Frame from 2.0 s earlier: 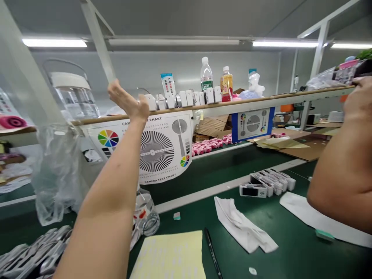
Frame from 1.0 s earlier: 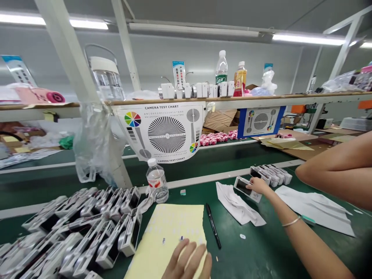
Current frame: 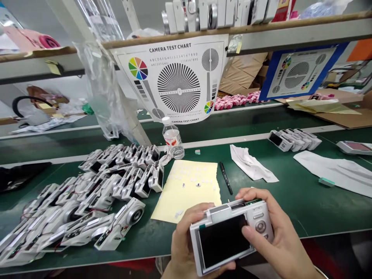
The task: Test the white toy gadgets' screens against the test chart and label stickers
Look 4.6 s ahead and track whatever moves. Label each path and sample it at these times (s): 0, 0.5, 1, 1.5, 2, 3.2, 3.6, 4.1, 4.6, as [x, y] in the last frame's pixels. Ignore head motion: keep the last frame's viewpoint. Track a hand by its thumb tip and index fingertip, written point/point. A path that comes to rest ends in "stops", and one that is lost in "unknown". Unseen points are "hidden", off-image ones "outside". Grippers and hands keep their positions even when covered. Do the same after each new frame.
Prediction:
white toy camera: [231, 236] [221, 231] [183, 223] [197, 222] [198, 220] [206, 219] [207, 219] [209, 224] [201, 220]
white cleaning cloth: [251, 165] [251, 165] [251, 165] [251, 165] [251, 165] [251, 165] [251, 165] [251, 165] [245, 161]
left hand: [234, 269]/[201, 215] [221, 253]/[197, 212] [176, 229]/[171, 219] [190, 227]/[185, 214] [198, 230]/[180, 215] [204, 226]/[193, 214] [204, 227]/[194, 216] [210, 239]/[197, 222] [197, 231]/[188, 214]
right hand: [243, 224]/[243, 201] [246, 210]/[239, 188] [235, 205]/[231, 201] [233, 202]/[232, 204] [225, 219]/[231, 223] [222, 210]/[215, 193] [221, 212]/[215, 195] [223, 212]/[217, 197] [249, 164]/[252, 163]

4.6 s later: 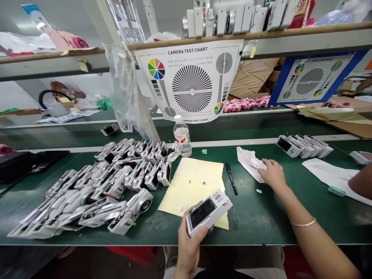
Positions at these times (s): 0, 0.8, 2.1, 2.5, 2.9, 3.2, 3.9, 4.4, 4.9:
white toy camera: [209, 212] [217, 215] [233, 232] [224, 223] stops
white cleaning cloth: [252, 163] [233, 214] [253, 175] stops
left hand: [204, 223]/[195, 208] [217, 229]/[204, 205] [223, 255]/[217, 208] [216, 241]/[213, 207] stops
right hand: [256, 166]/[259, 166] [230, 210]/[232, 214] [258, 211]/[232, 197] [236, 207]/[228, 207] [238, 211]/[230, 209] [243, 210]/[231, 210] stops

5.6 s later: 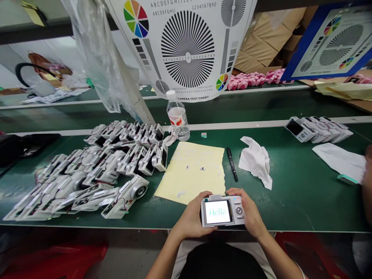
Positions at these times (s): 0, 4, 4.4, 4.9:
white toy camera: [223, 211] [215, 199] [216, 198] [218, 200]
left hand: [215, 228]/[213, 195] [199, 248]/[215, 236] [205, 214]/[200, 191] [205, 208]/[203, 188]
right hand: [242, 196]/[229, 197] [235, 195]/[227, 190] [230, 188]/[226, 176] [232, 198]/[229, 182]

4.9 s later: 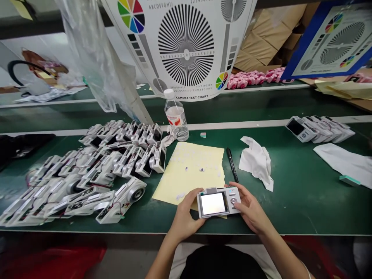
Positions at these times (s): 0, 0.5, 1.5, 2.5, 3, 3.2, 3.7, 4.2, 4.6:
white toy camera: [219, 202] [219, 200] [221, 203] [222, 202] [224, 206] stops
left hand: [204, 211]/[203, 190] [205, 211]/[203, 187] [209, 215]/[204, 187] [208, 213]/[206, 187] [209, 216]/[208, 190] stops
right hand: [233, 201]/[230, 183] [231, 200]/[229, 183] [235, 206]/[232, 185] [236, 203]/[234, 186] [237, 203]/[234, 188] [238, 204]/[235, 188] [238, 205]/[235, 191] stops

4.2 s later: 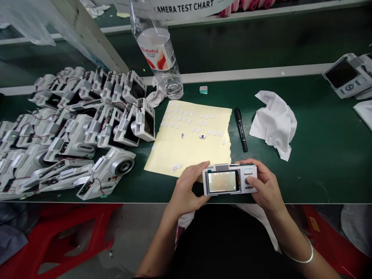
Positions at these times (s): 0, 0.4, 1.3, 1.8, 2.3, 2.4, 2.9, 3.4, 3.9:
left hand: [211, 189]/[211, 164] [211, 190]/[211, 164] [212, 191]/[212, 165] [212, 190]/[212, 164] [212, 190]/[213, 165] [212, 190]/[212, 164] [211, 190]/[212, 164] [221, 208]/[213, 171] [219, 203]/[214, 169]

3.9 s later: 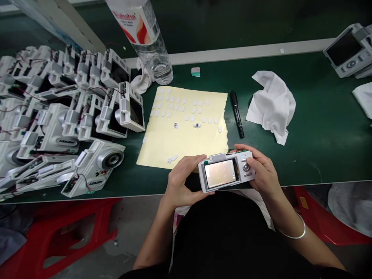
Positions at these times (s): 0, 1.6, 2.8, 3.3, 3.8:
white toy camera: [227, 171] [239, 225] [269, 225] [264, 227] [258, 222]
left hand: [214, 191]/[208, 157] outside/[229, 195] [256, 213]/[234, 184] [257, 214]/[232, 172] [261, 239]/[230, 175]
right hand: [244, 157]/[235, 147] [260, 171]/[237, 165] unknown

